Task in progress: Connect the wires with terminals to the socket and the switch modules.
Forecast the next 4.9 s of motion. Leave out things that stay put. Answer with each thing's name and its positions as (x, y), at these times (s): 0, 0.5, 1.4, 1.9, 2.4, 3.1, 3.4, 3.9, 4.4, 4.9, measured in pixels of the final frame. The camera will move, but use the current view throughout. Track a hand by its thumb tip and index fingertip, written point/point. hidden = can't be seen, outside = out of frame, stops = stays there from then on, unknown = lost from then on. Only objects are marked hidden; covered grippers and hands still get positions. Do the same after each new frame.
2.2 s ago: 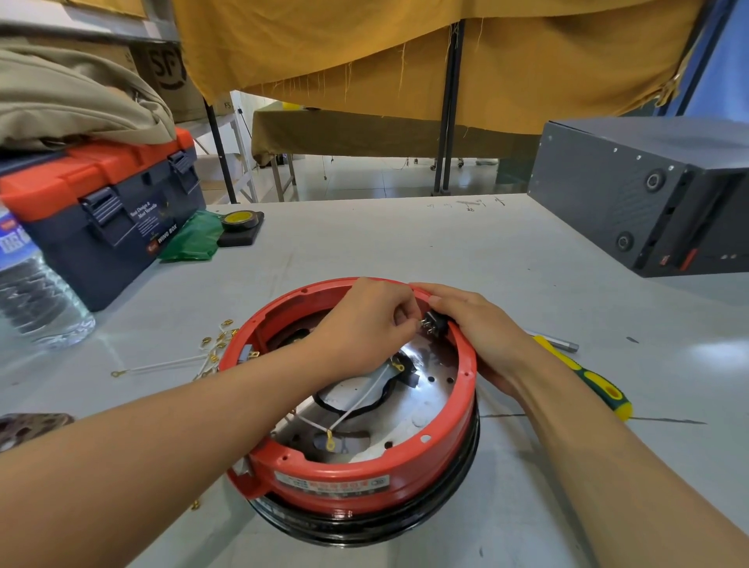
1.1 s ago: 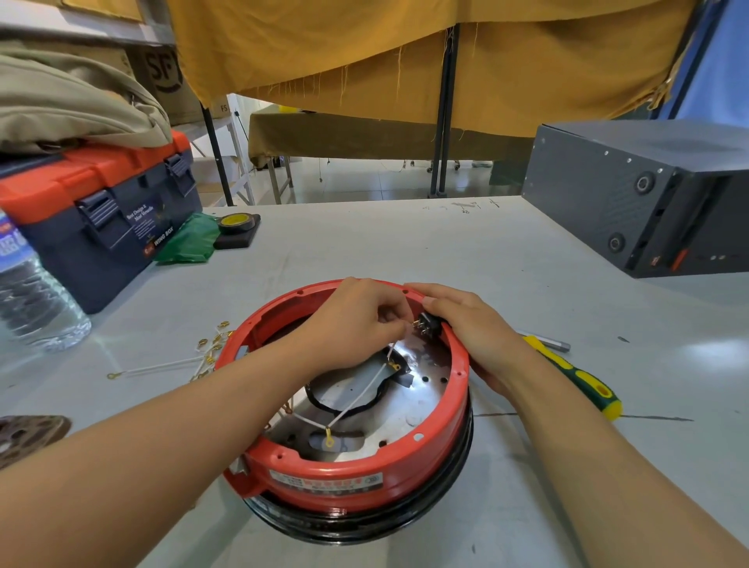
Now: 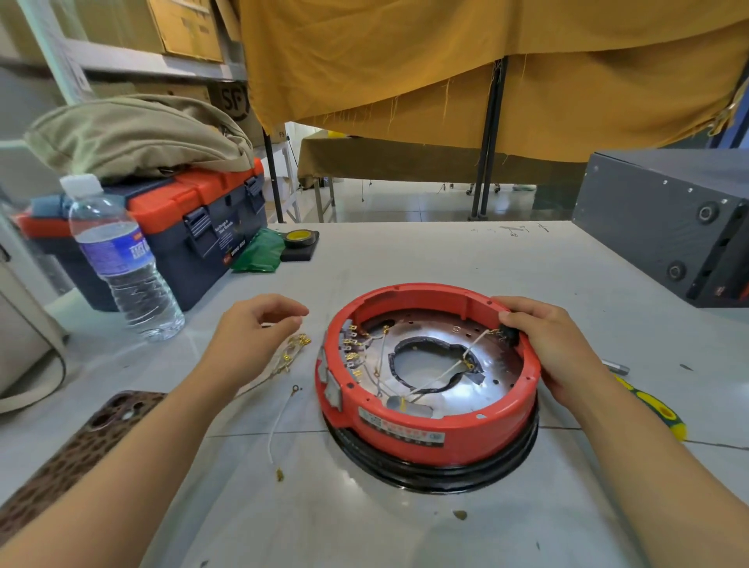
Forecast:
short white wire with ring and spade terminals: (273, 433) (273, 433) (273, 394) (329, 315) (390, 319) (413, 336) (409, 344) (391, 348) (435, 348) (444, 356)
left hand: (298, 316)/(308, 313) (285, 357)/(295, 357) (284, 343)/(282, 346) (293, 290)/(296, 282) (358, 294)/(358, 289) (443, 307)/(447, 301) (457, 307)/(465, 305) (458, 314)/(460, 316) (480, 330)/(482, 331) (479, 335)/(483, 337)
right hand: (500, 319)/(481, 304) (507, 316)/(485, 289) (508, 317)/(483, 293) (491, 293)/(478, 279) (443, 328)/(437, 318) (455, 309)/(453, 300) (458, 308)/(466, 291) (493, 300)/(488, 284) (491, 314)/(476, 304) (491, 315)/(476, 305)

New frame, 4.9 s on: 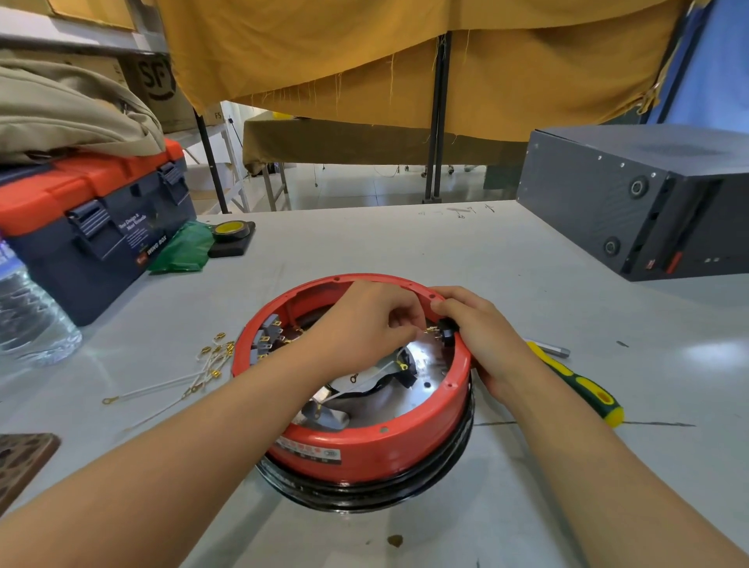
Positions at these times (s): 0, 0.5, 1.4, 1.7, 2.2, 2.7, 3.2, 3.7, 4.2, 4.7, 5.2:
long branched white wire with ring terminal: (187, 377) (187, 377) (187, 377) (187, 377) (187, 377) (187, 377) (190, 374) (193, 372) (195, 370) (180, 357) (163, 328)
left hand: (416, 330)/(421, 333) (414, 328)/(421, 331) (419, 325)/(424, 330) (418, 323)/(422, 328) (422, 322)/(427, 328) (423, 325)/(429, 326) (296, 310)/(303, 293) (252, 326)/(259, 305) (199, 375)/(204, 366) (182, 358)/(192, 352) (155, 336)/(167, 318)
right hand: (431, 306)/(415, 296) (431, 307)/(414, 297) (434, 305)/(413, 295) (435, 305)/(413, 296) (437, 308)/(415, 297) (433, 306)/(416, 290) (432, 311)/(417, 286) (421, 316)/(408, 292) (427, 320)/(403, 300) stops

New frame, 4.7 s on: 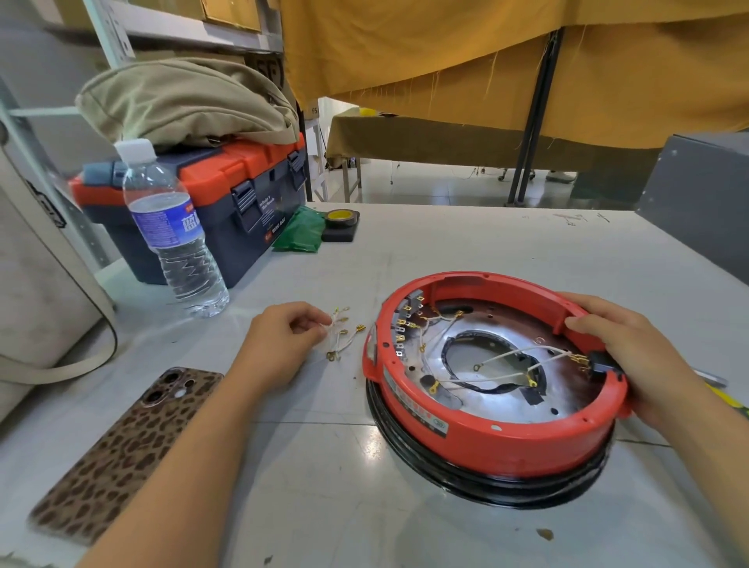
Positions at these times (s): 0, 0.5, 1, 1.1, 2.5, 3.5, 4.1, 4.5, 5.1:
long branched white wire with ring terminal: (328, 326) (317, 298) (309, 320) (310, 325) (272, 335) stops
short white wire with one spade terminal: hidden hidden hidden hidden (314, 339) (326, 299) (352, 331) (489, 343) outside
left hand: (322, 328)/(333, 324) (304, 304)/(316, 290) (292, 316)/(317, 304) (287, 320)/(313, 312) (307, 346)/(312, 339) (346, 310)/(360, 289) (353, 310)/(366, 308) (422, 321)/(430, 319) (547, 323)/(549, 327)

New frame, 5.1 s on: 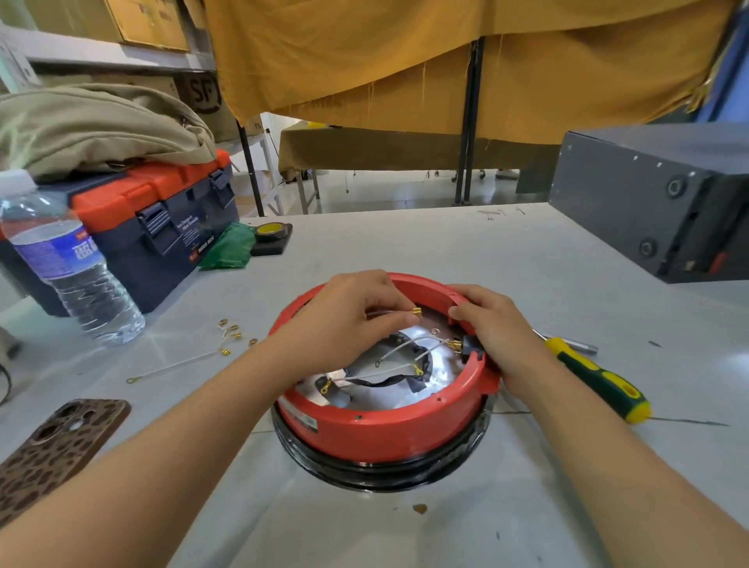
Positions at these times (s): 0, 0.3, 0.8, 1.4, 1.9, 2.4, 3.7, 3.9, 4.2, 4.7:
round red and black cooker housing: (380, 377) (379, 378) (376, 378) (374, 377) (373, 377) (373, 377) (381, 381) (388, 407) (384, 426) (387, 412)
short white wire with one spade terminal: (392, 313) (414, 325) (434, 335) (439, 339) (443, 340) (444, 340) (345, 391) stops
left hand: (417, 314)/(423, 316) (430, 326)/(443, 319) (438, 334)/(442, 338) (437, 339)/(442, 344) (441, 337)/(443, 343) (447, 337)/(447, 342) (292, 331)/(306, 308) (306, 330)/(327, 304) (333, 326)/(362, 297) (364, 303)/(379, 303)
right hand: (450, 309)/(430, 289) (450, 309)/(432, 289) (450, 308)/(440, 288) (451, 301)/(440, 283) (451, 301)/(439, 283) (451, 296)/(438, 286) (454, 298)/(446, 276) (442, 292)/(433, 273) (412, 309)/(404, 279) (425, 303)/(406, 287)

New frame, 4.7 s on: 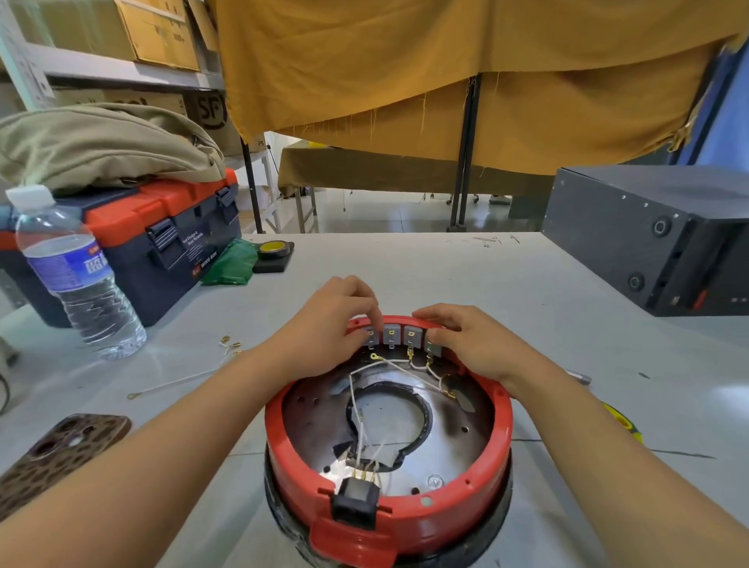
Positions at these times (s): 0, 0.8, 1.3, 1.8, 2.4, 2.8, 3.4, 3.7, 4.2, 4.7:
branched white wire with brass spade terminals: (352, 376) (404, 380) (392, 376) (401, 378) (401, 376) (406, 374) (412, 374) (411, 375) (413, 374) (418, 370)
left hand: (369, 327)/(383, 327) (405, 355)/(384, 355) (390, 344)/(383, 343) (402, 352)/(402, 357) (407, 352)/(401, 359) (408, 353)/(403, 360) (410, 349)/(404, 356) (407, 348)/(405, 356) (398, 347)/(402, 354) (400, 341)/(400, 350)
right hand: (427, 329)/(408, 312) (403, 329)/(394, 296) (425, 322)/(417, 313) (410, 314)/(407, 309) (413, 323)/(399, 314) stops

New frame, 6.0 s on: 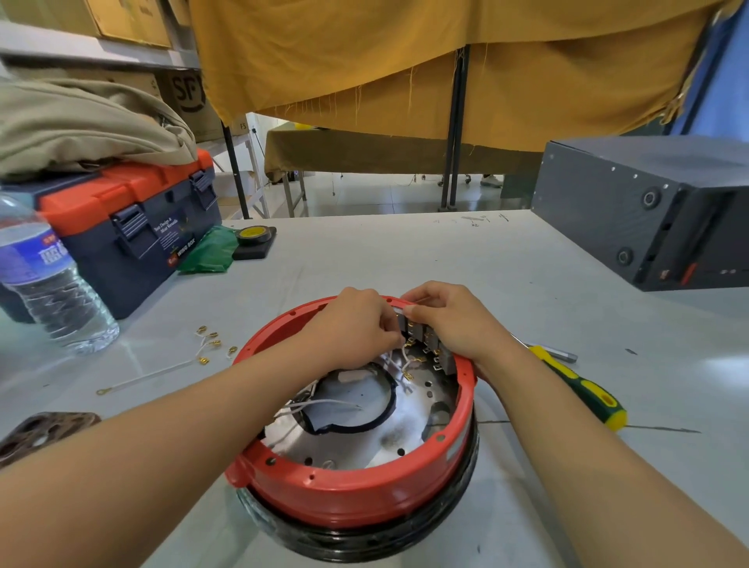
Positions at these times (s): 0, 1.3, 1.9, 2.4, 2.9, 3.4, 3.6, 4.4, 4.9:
branched white wire with brass spade terminals: (401, 363) (404, 364) (403, 365) (410, 365) (408, 361) (406, 361) (407, 360) (413, 361) (418, 362)
right hand: (404, 307)/(396, 301) (412, 312)/(400, 300) (417, 311)/(406, 299) (417, 311)/(405, 299) (415, 312)/(407, 306) (416, 307)/(420, 305) (416, 306)/(421, 306) (418, 307)/(421, 307) (420, 316)/(410, 310)

